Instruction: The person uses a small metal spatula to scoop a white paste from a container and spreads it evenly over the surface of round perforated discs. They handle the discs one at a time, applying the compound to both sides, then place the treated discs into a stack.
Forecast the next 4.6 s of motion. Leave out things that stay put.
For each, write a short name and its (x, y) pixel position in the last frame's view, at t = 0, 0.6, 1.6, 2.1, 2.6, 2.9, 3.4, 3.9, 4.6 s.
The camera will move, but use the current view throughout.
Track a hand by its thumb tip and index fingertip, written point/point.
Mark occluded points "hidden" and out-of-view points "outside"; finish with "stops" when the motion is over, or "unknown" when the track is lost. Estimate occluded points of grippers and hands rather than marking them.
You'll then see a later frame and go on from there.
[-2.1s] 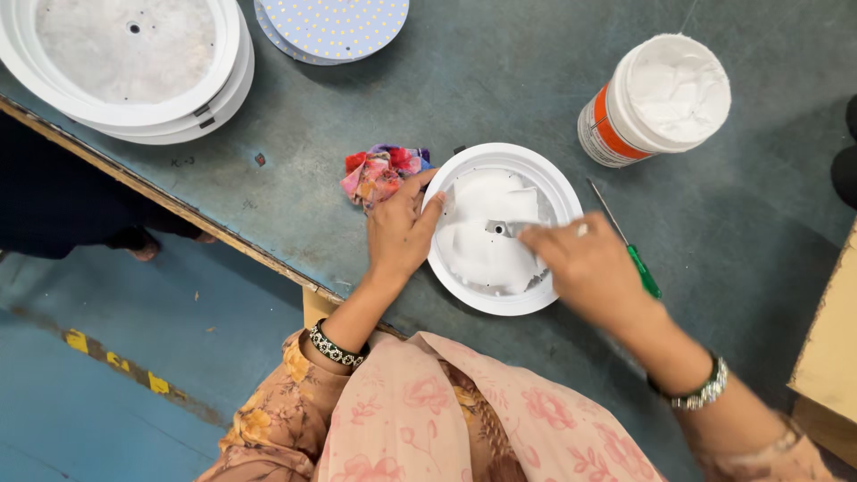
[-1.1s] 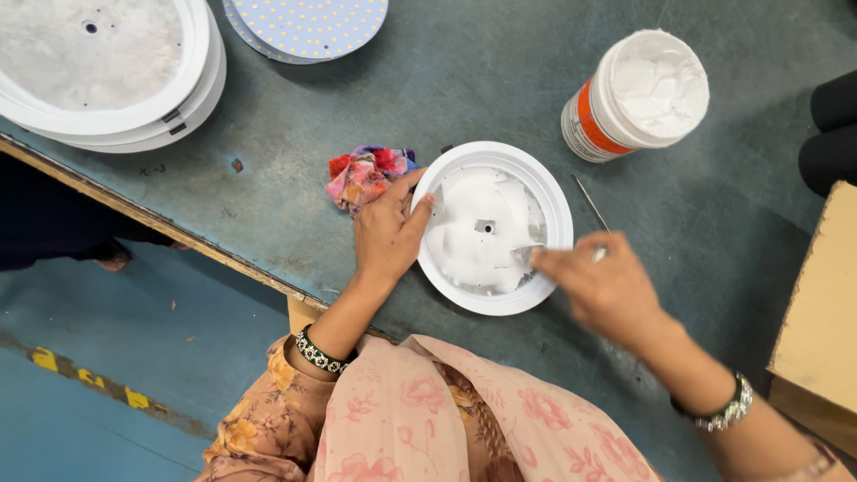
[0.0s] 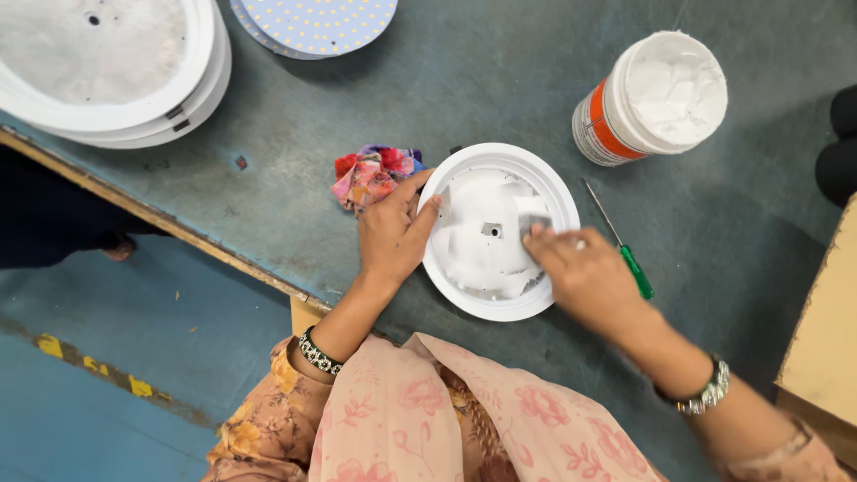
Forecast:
small metal spatula: (534, 228) (529, 226) (525, 280) (517, 212) (507, 233) (456, 228) (484, 186) (441, 200) (513, 269)
white round lamp housing: (498, 232) (494, 236) (496, 237) (493, 240) stops
right hand: (551, 259)/(526, 235) (566, 244)/(534, 228) (555, 310)/(522, 285) (554, 227)/(521, 214) (536, 247)/(510, 231) (490, 249)/(452, 231) (502, 198)/(481, 186) (458, 215)/(448, 203) (554, 266)/(520, 271)

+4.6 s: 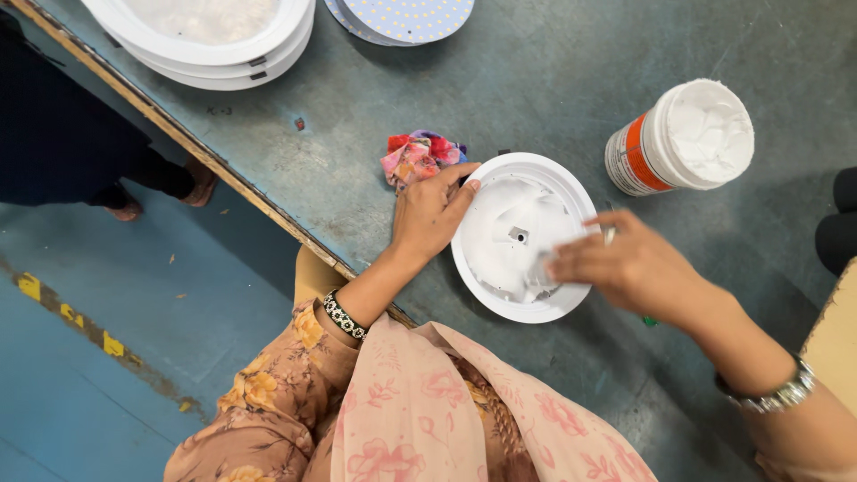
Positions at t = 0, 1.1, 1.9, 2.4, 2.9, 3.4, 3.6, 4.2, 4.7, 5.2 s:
small metal spatula: (546, 268) (555, 287) (687, 257) (709, 131) (743, 131) (777, 138) (787, 141) (668, 162) (617, 235) (601, 323)
white round lamp housing: (524, 237) (526, 237) (589, 268) stops
round LED disc with metal back: (406, 8) (406, 8) outside (366, 81) (455, 167) (596, 204) (610, 204) (609, 207) (578, 228) (557, 207)
left hand: (476, 183)/(475, 166) (468, 187)/(466, 170) (456, 68)/outside (299, 67)/(333, 32) (393, 145)/(435, 132) (533, 160)/(581, 165) (552, 159)/(595, 167) (546, 163)/(594, 172) (509, 186)/(559, 181) (492, 165)/(544, 165)
right hand: (586, 270)/(554, 270) (608, 304)/(576, 288) (698, 268)/(704, 255) (731, 132)/(712, 125) (785, 143)/(763, 135) (787, 141)/(790, 135) (785, 145)/(794, 131) (684, 180)/(684, 160) (639, 263)/(616, 232) (651, 343)/(626, 311)

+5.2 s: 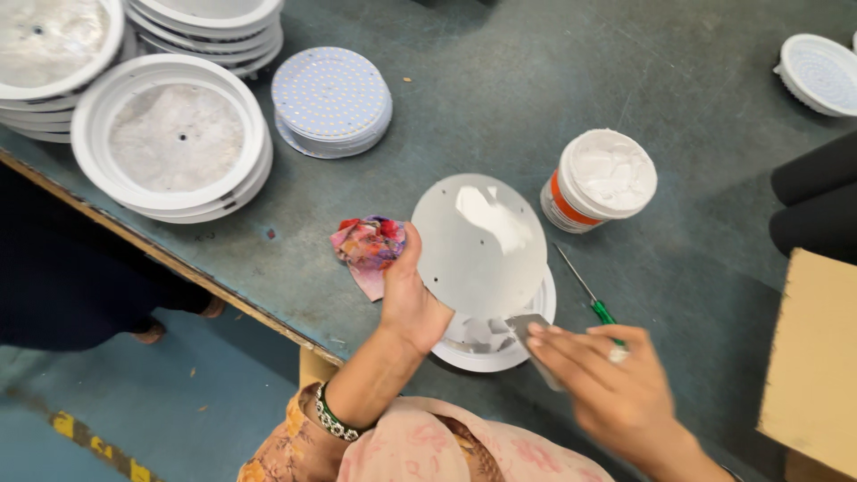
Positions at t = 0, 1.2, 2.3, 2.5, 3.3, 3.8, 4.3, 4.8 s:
small metal spatula: (533, 340) (560, 213) (517, 231) (510, 247) (457, 264) (463, 284) (473, 316) (502, 300)
round LED disc with metal back: (479, 245) (498, 228) (494, 244) (486, 244) (464, 247) (465, 253) (457, 248) (465, 261)
left hand: (415, 222)/(464, 212) (481, 275)/(483, 214) (483, 260)/(484, 203) (470, 249)/(477, 199) (414, 225)/(448, 187) (406, 233)/(453, 209) (394, 226)/(444, 205) (380, 227)/(435, 219)
right hand: (585, 351)/(547, 325) (570, 210)/(560, 201) (518, 247)/(523, 222) (505, 257)/(508, 235) (499, 292)/(468, 272) (495, 304)/(477, 293) (510, 334)/(483, 323) (539, 324)/(519, 307)

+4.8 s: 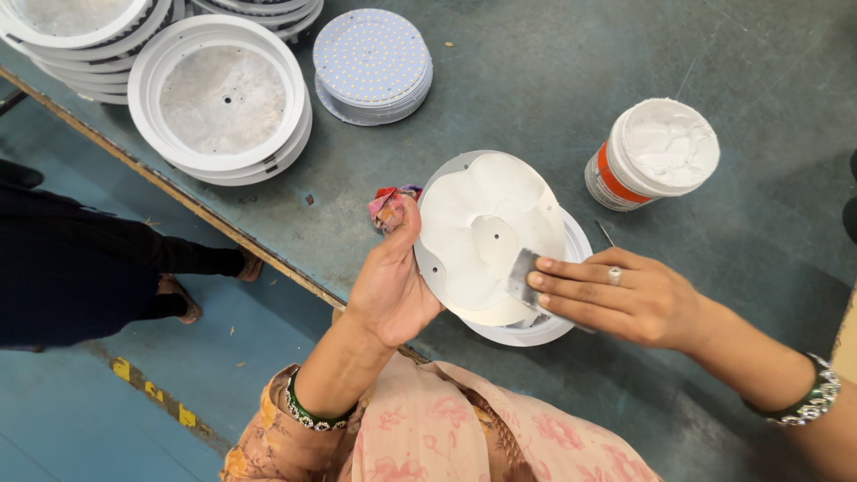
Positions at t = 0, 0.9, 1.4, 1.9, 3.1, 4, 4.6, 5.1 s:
small metal spatula: (529, 280) (523, 211) (523, 284) (491, 243) (506, 211) (706, 161) (732, 114) (724, 135)
round LED disc with metal back: (493, 237) (494, 235) (488, 220) (494, 226) (498, 228) (497, 231) (553, 248) (596, 225)
left hand: (407, 198)/(465, 192) (423, 223)/(468, 180) (417, 209)/(463, 174) (428, 214)/(465, 168) (435, 217)/(469, 176) (432, 216)/(477, 198) (494, 216)/(541, 212) (535, 181)/(587, 185)
right hand: (567, 307)/(547, 288) (565, 219)/(535, 216) (553, 303)/(534, 290) (544, 265)/(508, 254) (552, 228)/(528, 217) (721, 167)/(711, 150) (739, 121)/(730, 104) (736, 140)/(734, 119)

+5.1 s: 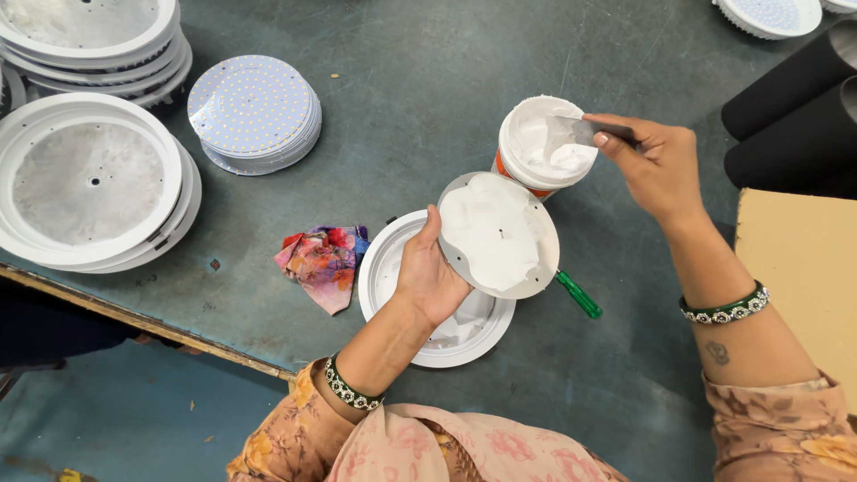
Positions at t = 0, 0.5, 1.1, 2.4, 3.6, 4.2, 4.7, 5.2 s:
small metal spatula: (589, 131) (542, 190) (447, 280) (408, 261) (502, 299) (488, 257) (482, 265) (493, 220)
round LED disc with metal back: (498, 234) (493, 239) (453, 246) (432, 251) (435, 266) (432, 262) (432, 240) (436, 236)
left hand: (432, 203)/(483, 197) (418, 208)/(473, 200) (391, 225)/(440, 204) (373, 223)/(429, 201) (355, 230)/(419, 222) (361, 232)/(420, 219) (373, 219)/(416, 190) (373, 218)/(422, 191)
right hand: (599, 135)/(594, 116) (547, 197)/(539, 176) (501, 293)/(462, 270) (449, 274)/(423, 261) (555, 292)/(518, 291) (522, 274)/(498, 264) (509, 283)/(488, 263) (509, 224)/(495, 208)

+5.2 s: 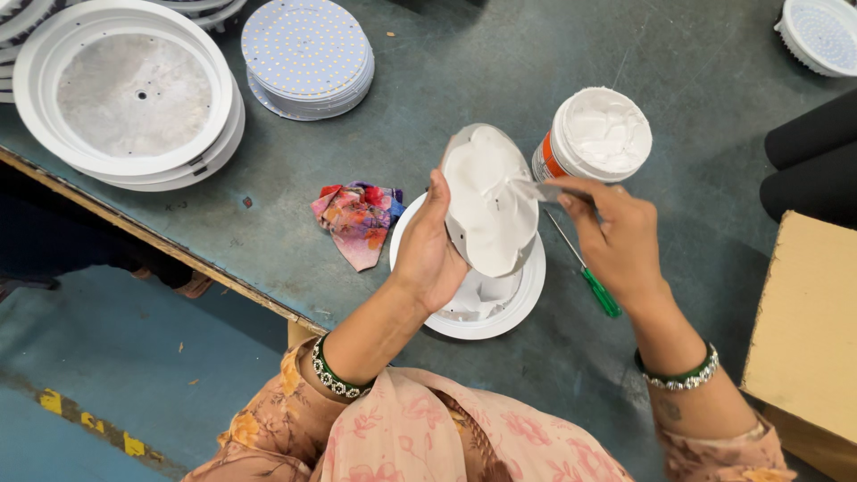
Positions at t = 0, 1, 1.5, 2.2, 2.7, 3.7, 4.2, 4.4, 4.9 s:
small metal spatula: (549, 191) (488, 257) (588, 270) (635, 247) (642, 251) (621, 246) (605, 248) (602, 253) (615, 265)
white round lamp housing: (469, 265) (469, 265) (469, 265) (469, 265) (469, 265) (469, 265) (475, 255) (451, 180) (559, 45)
round LED disc with metal back: (490, 199) (466, 189) (450, 188) (478, 173) (485, 250) (485, 250) (480, 251) (453, 179) (563, 44)
left hand: (433, 170)/(480, 153) (402, 170)/(451, 152) (394, 164)/(443, 156) (439, 137)/(467, 149) (467, 305)/(501, 286) (507, 269)/(518, 231) (420, 236)/(413, 220) (390, 173)/(386, 164) (525, 69)/(520, 63)
right hand: (565, 198)/(554, 179) (532, 271)/(506, 249) (601, 275)/(598, 259) (656, 254)/(654, 248) (663, 259)/(661, 252) (641, 253)/(637, 246) (620, 259)/(616, 248) (621, 263)/(617, 254) (634, 273)/(635, 266)

